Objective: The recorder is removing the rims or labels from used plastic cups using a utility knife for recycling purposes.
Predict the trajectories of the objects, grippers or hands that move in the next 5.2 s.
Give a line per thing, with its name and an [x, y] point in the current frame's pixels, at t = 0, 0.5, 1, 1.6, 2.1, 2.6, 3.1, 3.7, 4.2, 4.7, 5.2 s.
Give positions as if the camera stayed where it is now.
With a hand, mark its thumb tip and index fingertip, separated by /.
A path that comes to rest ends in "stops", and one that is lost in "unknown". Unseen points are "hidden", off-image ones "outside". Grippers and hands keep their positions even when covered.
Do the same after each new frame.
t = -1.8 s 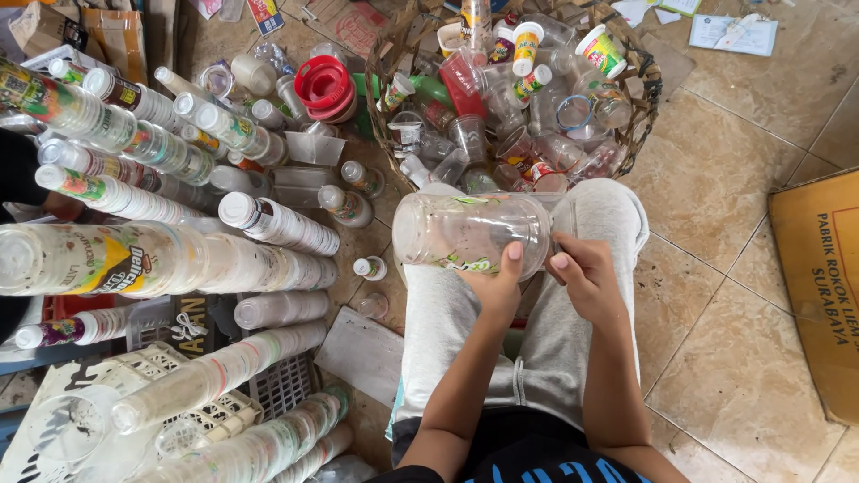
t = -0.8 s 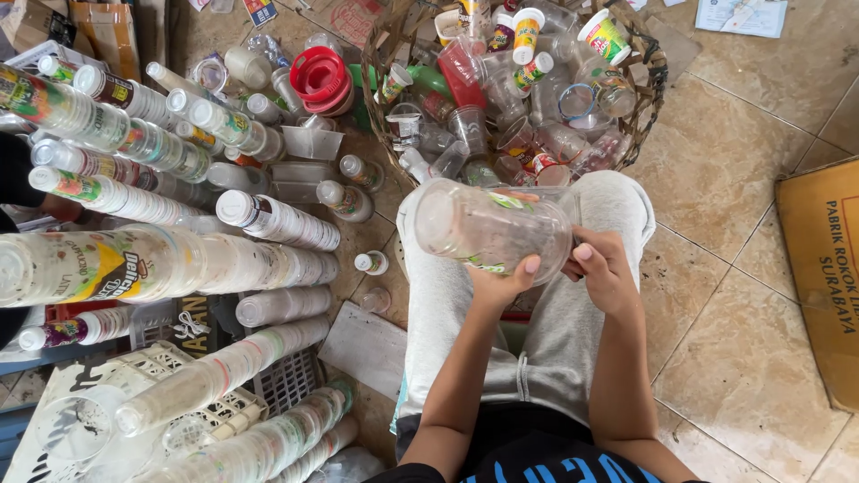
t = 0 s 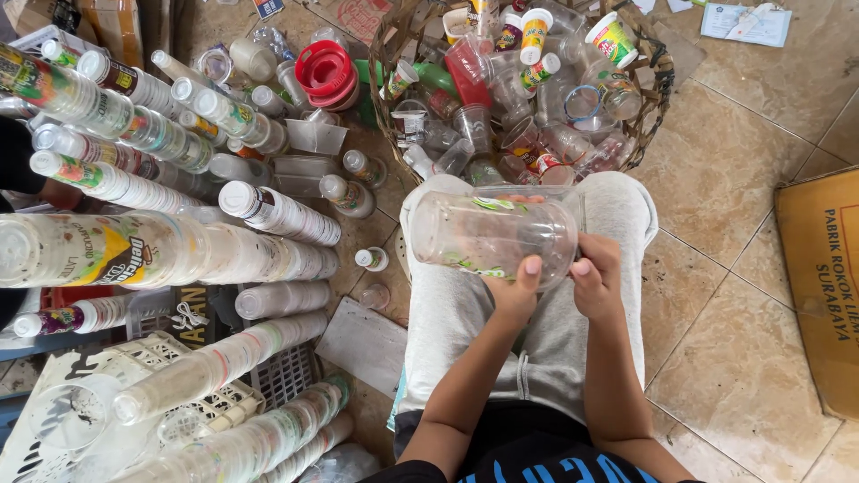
clear plastic cup with green print: [494, 236] [511, 235] [505, 231] [497, 197] [500, 199] [543, 170] [555, 166] [554, 194] [557, 213] [549, 222] [574, 179]
red utility knife: [588, 258] [591, 263] [580, 266] [601, 248] [606, 239] [618, 252] [620, 250] [631, 248] [638, 257] [642, 263] [647, 263]
left hand: [566, 245]/[501, 200] [556, 256]/[517, 200] [530, 249]/[503, 203] [459, 211]/[510, 172] [475, 228]/[512, 183] [514, 230]/[506, 178] [510, 208]/[497, 170] [515, 220]/[511, 209] [524, 227]/[526, 214] [535, 231]/[542, 219] [565, 238]/[503, 201]
right hand: [578, 258]/[565, 270] [588, 273]/[570, 266] [568, 277]/[551, 256] [624, 231]/[589, 249] [566, 225]/[574, 221] [581, 221]/[581, 231] [596, 222]/[596, 224] [608, 228]/[604, 233] [597, 233]/[614, 213] [595, 230]/[606, 228] [631, 227]/[635, 231]

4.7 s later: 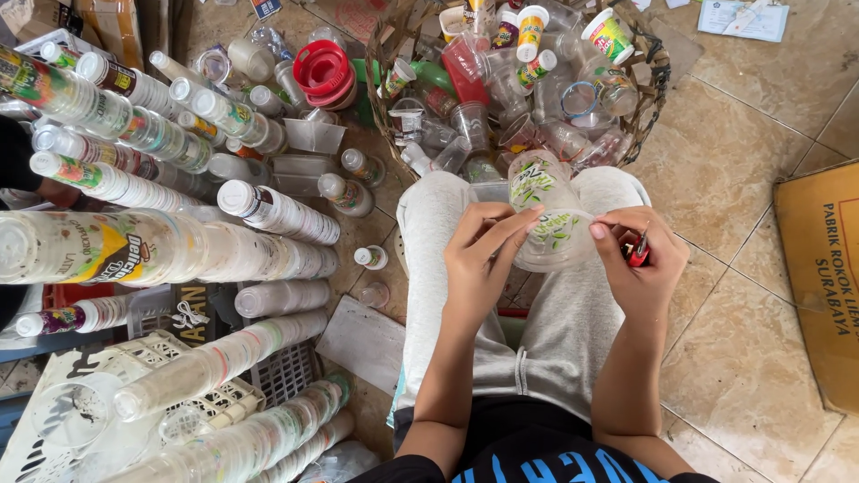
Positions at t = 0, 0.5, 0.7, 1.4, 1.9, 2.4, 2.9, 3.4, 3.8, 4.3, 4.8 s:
clear plastic cup with green print: [546, 211] [571, 169] [565, 165] [559, 163] [558, 174] [546, 178] [543, 181] [543, 181] [541, 184] stops
red utility knife: [639, 251] [644, 251] [630, 250] [605, 244] [609, 248] [596, 249] [594, 254] [597, 255] [599, 254] [597, 244] [615, 234]
left hand: [531, 219]/[539, 206] [562, 226]/[500, 190] [587, 231]/[544, 215] [559, 217]/[541, 224] [577, 231]/[556, 236] [576, 233]/[555, 241] [558, 235]/[539, 239] [557, 237]/[541, 240] [561, 240]/[541, 244] [568, 238]/[545, 242] [561, 234]/[538, 237]
right hand: [592, 219]/[603, 217] [628, 215]/[632, 220] [601, 224]/[603, 226] [586, 247]/[588, 237] [584, 243]/[593, 233] [579, 244]/[582, 238] [571, 257]/[598, 228] [574, 258]/[589, 231] [575, 256]/[593, 231] [586, 246]/[583, 218] [601, 228]/[601, 197]

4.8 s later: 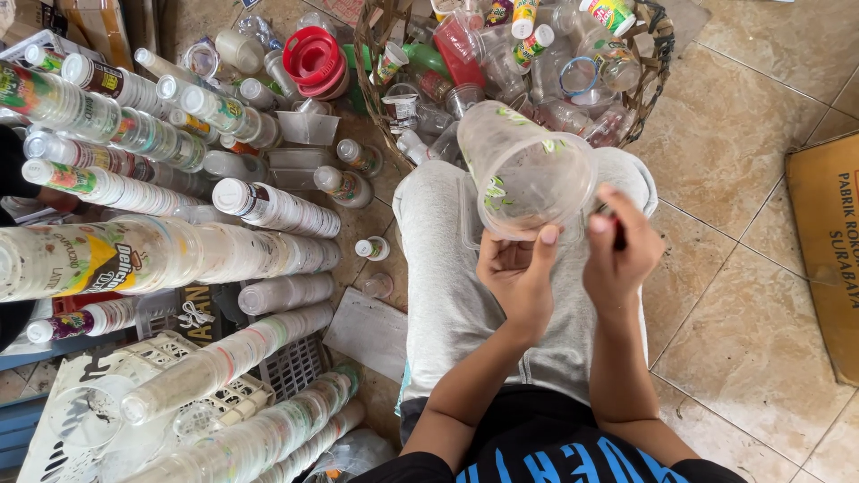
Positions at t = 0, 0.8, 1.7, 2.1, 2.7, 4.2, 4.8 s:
clear plastic cup with green print: [528, 172] [511, 170] [509, 167] [473, 165] [490, 152] [582, 167] [579, 175]
red utility knife: [611, 225] [595, 235] [618, 219] [602, 218] [611, 221] [649, 235] [648, 235]
left hand: [555, 227]/[533, 230] [548, 225]/[527, 226] [548, 225]/[528, 235] [514, 210]/[493, 215] [510, 203]/[498, 209] [552, 221]/[532, 198] [538, 215]/[528, 204]
right hand: [596, 219]/[596, 187] [571, 233]/[580, 200] [600, 208]/[600, 182] [567, 223]/[571, 191] [576, 211]/[581, 206] [609, 216]/[645, 189] [621, 216]/[644, 172]

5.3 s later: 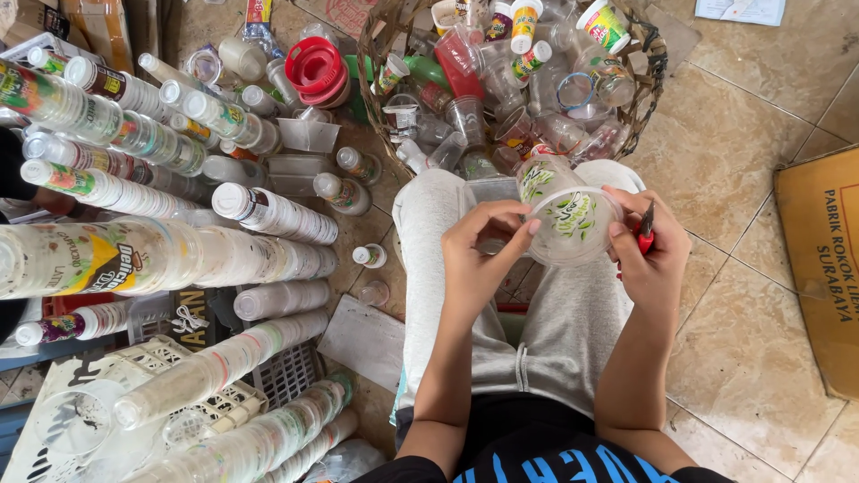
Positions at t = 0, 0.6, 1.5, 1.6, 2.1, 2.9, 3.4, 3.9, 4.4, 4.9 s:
clear plastic cup with green print: [565, 209] [530, 169] [520, 173] [519, 173] [510, 169] [491, 167] [489, 168] [503, 173] stops
red utility knife: [644, 235] [615, 235] [593, 241] [591, 242] [631, 223] [608, 234] [594, 228] [595, 236] stops
left hand: [538, 224]/[529, 210] [517, 217]/[490, 221] [526, 219]/[503, 230] [525, 219]/[502, 232] [511, 215]/[491, 227] [502, 210]/[482, 227] [497, 209]/[478, 225] [507, 215]/[486, 232] [516, 219]/[492, 238] [518, 221]/[495, 241]
right hand: [613, 219]/[614, 191] [599, 230]/[612, 209] [573, 231]/[580, 209] [573, 230]/[573, 210] [614, 216]/[612, 194] [585, 226]/[581, 205] [559, 218]/[569, 218] [573, 235]/[581, 203] [570, 235]/[578, 207] [574, 224]/[563, 203]

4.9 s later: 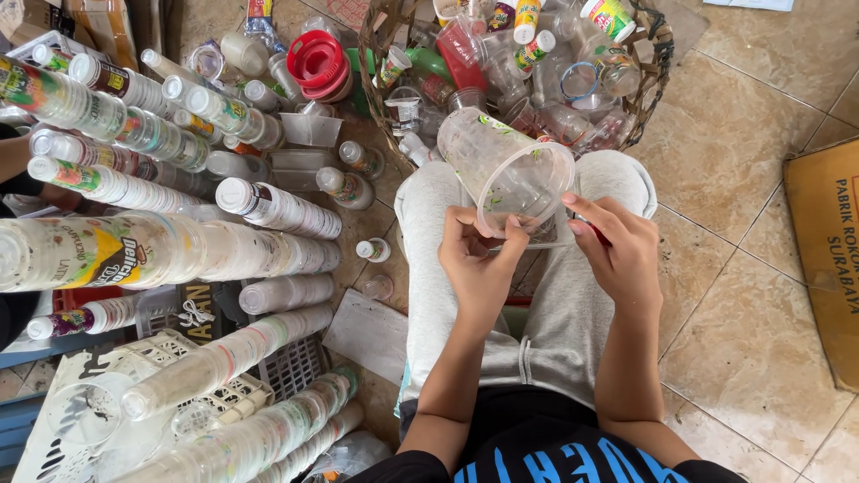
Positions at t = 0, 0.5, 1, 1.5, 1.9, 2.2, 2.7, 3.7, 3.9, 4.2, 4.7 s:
right hand: [576, 216]/[564, 195] [566, 226]/[583, 192] [572, 228]/[589, 197] [573, 220]/[568, 199] [567, 226]/[569, 200] [567, 225]/[564, 200] [565, 221]/[558, 200] [574, 220]/[582, 187] [557, 223]/[571, 200] [549, 211]/[554, 211] [556, 207]/[559, 209]

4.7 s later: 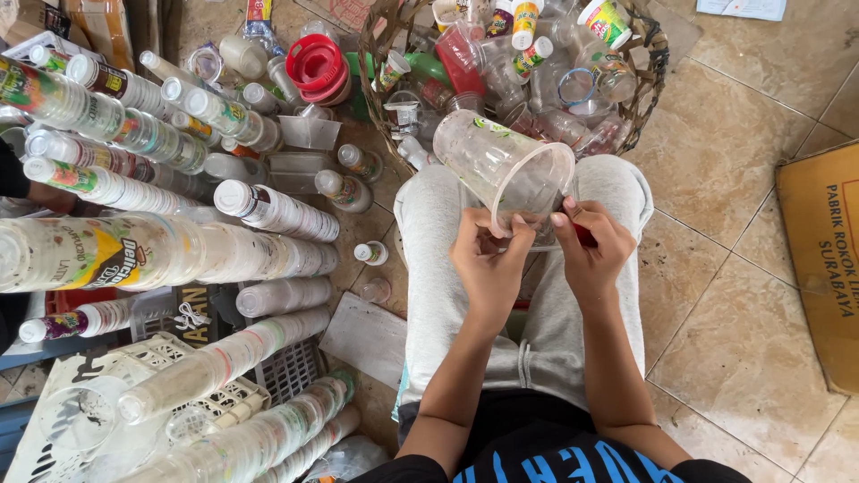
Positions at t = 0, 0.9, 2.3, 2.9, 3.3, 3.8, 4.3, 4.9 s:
clear plastic cup with green print: [505, 169] [513, 175] [509, 176] [561, 169] [534, 158] [525, 161] [531, 173] [517, 180]
red utility knife: [580, 232] [591, 236] [596, 215] [598, 235] [579, 244] [578, 241] [610, 226] [584, 234]
left hand: [515, 218]/[501, 241] [517, 220]/[498, 245] [503, 215]/[482, 229] [552, 215]/[522, 212] [527, 209]/[501, 218] [528, 207]/[502, 224] [544, 213]/[517, 229] [541, 209]/[511, 237]
right hand: [555, 208]/[558, 211] [559, 221]/[567, 219] [592, 221]/[592, 193] [587, 204]/[587, 223] [556, 240]/[563, 238] [549, 229]/[570, 234] [587, 204]/[588, 215] [557, 229]/[578, 229]

